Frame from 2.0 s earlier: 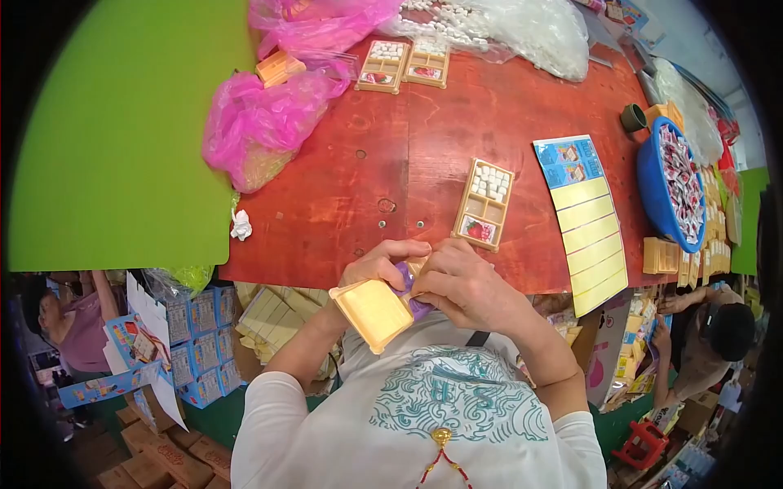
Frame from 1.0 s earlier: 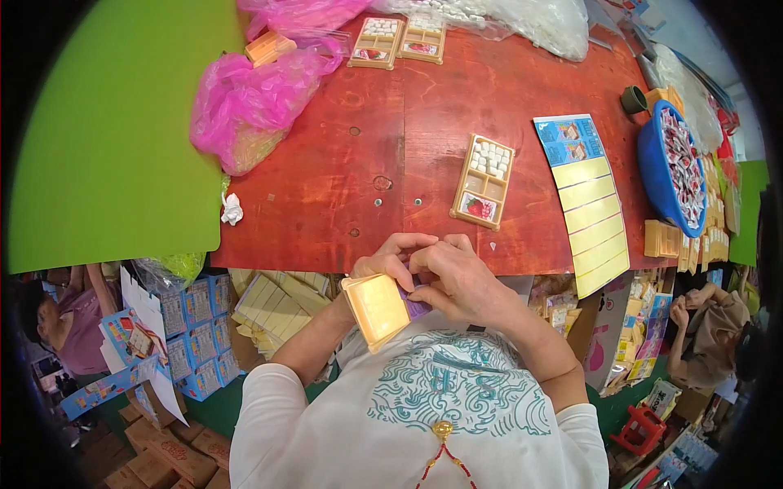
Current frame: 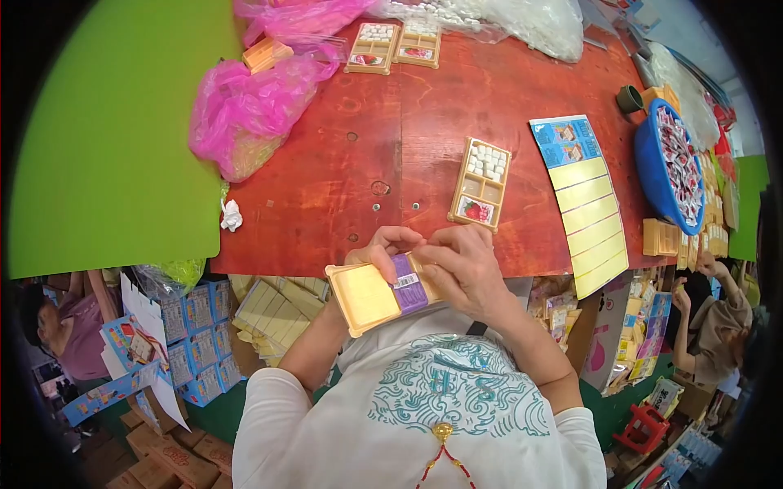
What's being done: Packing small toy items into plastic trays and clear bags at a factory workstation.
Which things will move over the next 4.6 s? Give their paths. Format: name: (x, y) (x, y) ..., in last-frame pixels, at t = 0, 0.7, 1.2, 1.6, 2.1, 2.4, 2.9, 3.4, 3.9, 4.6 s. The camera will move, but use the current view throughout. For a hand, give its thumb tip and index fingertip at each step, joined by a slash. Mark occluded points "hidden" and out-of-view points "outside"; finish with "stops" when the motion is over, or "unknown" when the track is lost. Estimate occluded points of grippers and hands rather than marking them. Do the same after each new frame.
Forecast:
tan toy tray with purple band: (385, 291) (410, 229) (423, 245) (431, 248) (531, 305) (572, 334) hidden hidden hidden hidden
yellow sticker backing sheet: (585, 204) (585, 204) (585, 204) (585, 204) (585, 204) (585, 204) (585, 204) (585, 204) (582, 199) (576, 221)
blue label strip: (570, 153) (570, 153) (570, 153) (570, 153) (570, 153) (570, 153) (570, 153) (570, 153) (570, 153) (551, 168)
blue label strip: (563, 133) (563, 133) (563, 133) (563, 133) (563, 133) (563, 133) (563, 133) (563, 133) (563, 133) (540, 145)
left hand: (394, 275)/(390, 284) (390, 255)/(406, 222) (417, 248)/(428, 228) (420, 244)/(434, 226) (510, 310)/(523, 277) (510, 281)/(529, 262) (471, 249)/(485, 217) (531, 218)/(532, 196) (546, 187)/(546, 190) (540, 199)/(542, 204)
right hand: (430, 270)/(425, 248) (455, 228)/(451, 215) (428, 245)/(427, 236) (438, 256)/(434, 233) (528, 317)/(535, 297) (567, 344)/(577, 335) (606, 316)/(624, 307) (559, 225)/(566, 216) (557, 240)/(560, 238) (551, 198)/(551, 190)

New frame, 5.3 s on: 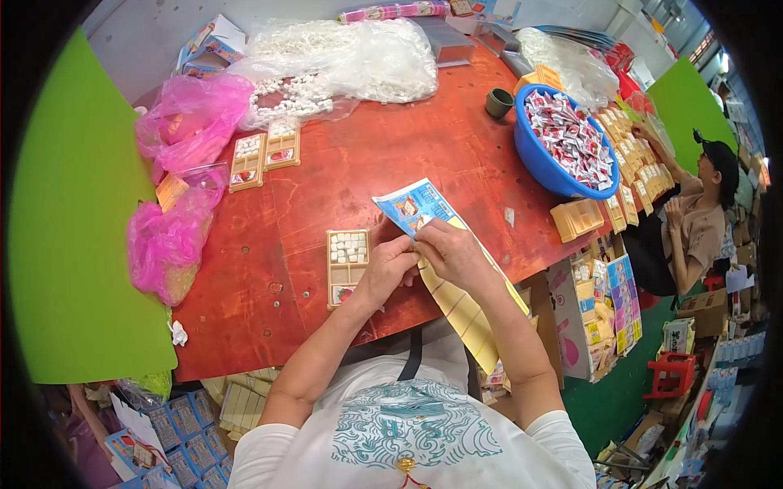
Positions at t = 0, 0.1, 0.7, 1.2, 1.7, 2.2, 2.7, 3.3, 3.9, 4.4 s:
yellow sticker backing sheet: (455, 269) (455, 269) (453, 268) (453, 262) (450, 245) (456, 208) (454, 197) stops
blue label strip: (426, 218) (426, 217) (426, 216) (424, 212) (442, 190) (566, 169) (401, 278) (386, 304) (362, 350) (347, 312)
blue label strip: (409, 204) (409, 204) (415, 196) (406, 204) (420, 183) (391, 179) stops
left hand: (416, 252)/(421, 259) (417, 251)/(421, 259) (417, 249)/(423, 255) (416, 249)/(424, 249) (417, 247)/(426, 249) (421, 236)/(429, 230) (345, 274)/(388, 257) (351, 294)/(374, 267) (350, 335)/(363, 295) (290, 309)/(316, 306)
right hand: (422, 243)/(420, 239) (422, 242)/(422, 238) (431, 222)/(429, 220) (415, 239)/(415, 233) (459, 179)/(451, 180) (601, 169)/(594, 162) (385, 330)/(372, 315) (375, 373)/(350, 333) (403, 329)/(403, 329) (392, 297)/(396, 295)

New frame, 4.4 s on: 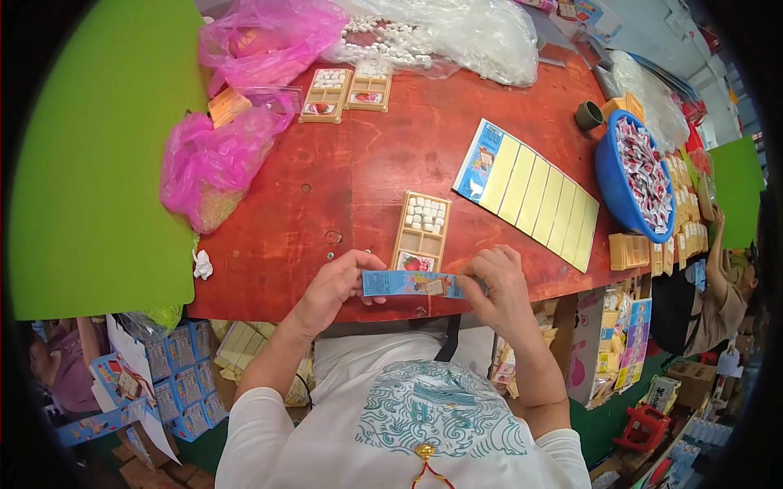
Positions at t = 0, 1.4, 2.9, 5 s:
tan toy tray with white pieces: (421, 233) (421, 233) (432, 272) (406, 329)
blue label strip: (416, 285) (422, 246) (428, 280) (422, 321)
left hand: (355, 268)/(379, 269) (398, 255)/(394, 214) (419, 329)/(436, 286) (432, 313)/(428, 307)
right hand: (464, 279)/(470, 278) (449, 239)/(455, 242) (437, 246)/(440, 242) (432, 315)/(438, 306)

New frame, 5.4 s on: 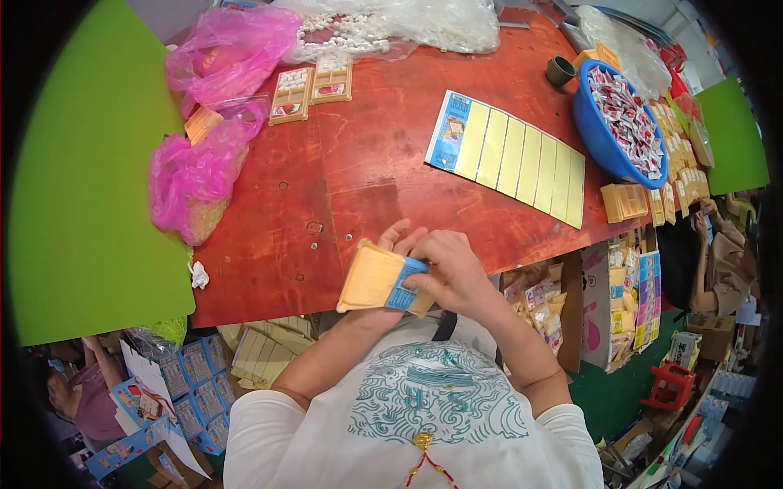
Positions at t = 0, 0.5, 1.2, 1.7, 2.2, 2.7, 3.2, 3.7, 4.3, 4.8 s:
tan toy tray with white pieces: (389, 281) (416, 228) (575, 303) (546, 319) hidden hidden hidden hidden hidden hidden
tan toy tray with white pieces: (332, 81) (332, 81) (333, 76) (345, 118) (355, 121) (362, 125) (387, 195) (386, 205) (391, 222) (384, 226)
tan toy tray with white pieces: (291, 95) (291, 95) (290, 91) (301, 147) (313, 184) (309, 178) (307, 176) (307, 176) (310, 189) (304, 197)
blue label strip: (407, 284) (424, 238) (569, 311) (547, 316) hidden hidden hidden hidden hidden hidden
left hand: (362, 240)/(402, 220) (424, 253)/(419, 223) (347, 107)/(333, 80) (362, 166)/(343, 133) (374, 211)/(353, 172) (376, 182)/(353, 146) (399, 245)/(392, 207) (408, 256)/(389, 213) (339, 199)/(320, 160) (349, 189)/(353, 174)
right hand: (410, 279)/(417, 258) (435, 247)/(438, 232) (573, 310)/(579, 302) (568, 300)/(581, 298) (476, 201)/(478, 175) (354, 108)/(362, 85) (398, 166)/(396, 153) (387, 190)/(387, 161) (374, 233)/(365, 188) (464, 182)/(465, 169)

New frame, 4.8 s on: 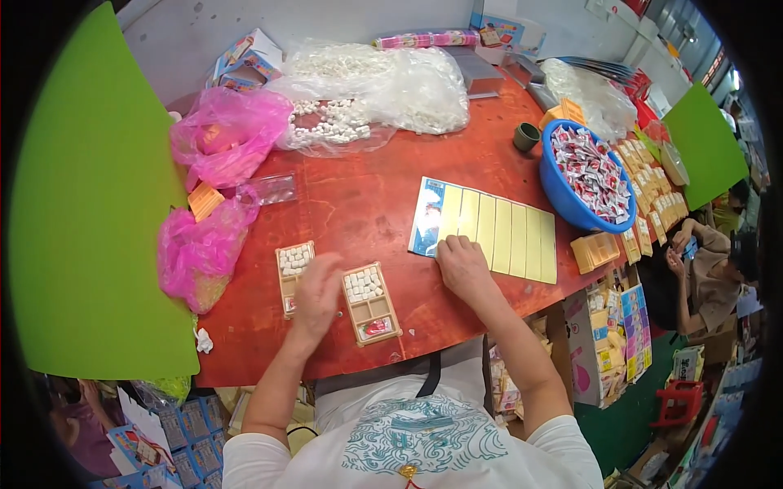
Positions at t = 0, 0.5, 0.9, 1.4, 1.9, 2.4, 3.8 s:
yellow sticker backing sheet: (485, 231) (486, 243) (485, 252) (483, 255) (478, 226) (454, 192) (451, 162)
blue label strip: (429, 218) (427, 221) (427, 228) (423, 235) (453, 212) (565, 212) (361, 314)
left hand: (338, 273)/(341, 260) (413, 244)/(416, 248) (407, 252)/(415, 260) (419, 267)/(427, 276) (406, 251)/(414, 259) (377, 205)/(373, 204) (336, 322)/(334, 325)
right hand: (440, 259)/(440, 248) (444, 264)/(445, 263) (434, 271)/(435, 266) (429, 272)/(432, 270) (483, 229)/(474, 231) (593, 229)/(586, 221) (394, 300)/(402, 298)

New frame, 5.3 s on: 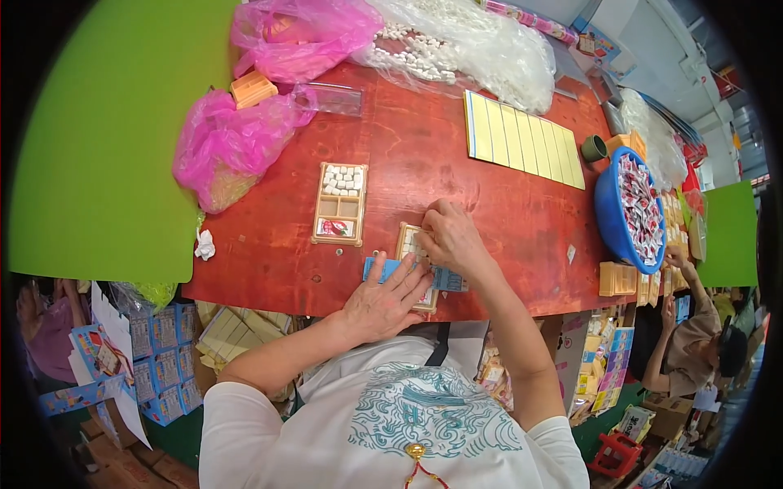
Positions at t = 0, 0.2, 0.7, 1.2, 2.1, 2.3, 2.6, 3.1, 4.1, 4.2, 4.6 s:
tan toy tray with white pieces: (417, 267) (422, 272) (429, 278) (438, 275) (423, 262) (421, 270) (426, 282) (423, 280) (444, 344) stops
blue label strip: (415, 274) (420, 279) (425, 285) (433, 283) (429, 281) (429, 289) (429, 301) (437, 297) (439, 330) stops
left hand: (418, 319)/(426, 277) (417, 325)/(429, 282) (415, 330)/(435, 290) (413, 303)/(409, 270) (412, 274)/(420, 258) (409, 281)/(418, 261) (410, 290)/(424, 270) (409, 290)/(423, 272) (433, 341)/(444, 329) (437, 339)/(447, 325) (433, 338)/(441, 328)
right hand: (422, 233)/(431, 228) (427, 238)/(438, 232) (432, 252)/(435, 244) (447, 252)/(448, 246) (459, 289)/(459, 285) (463, 287)/(464, 283) (445, 291)/(437, 291) (482, 284)/(481, 271) (446, 345)/(455, 329) stops

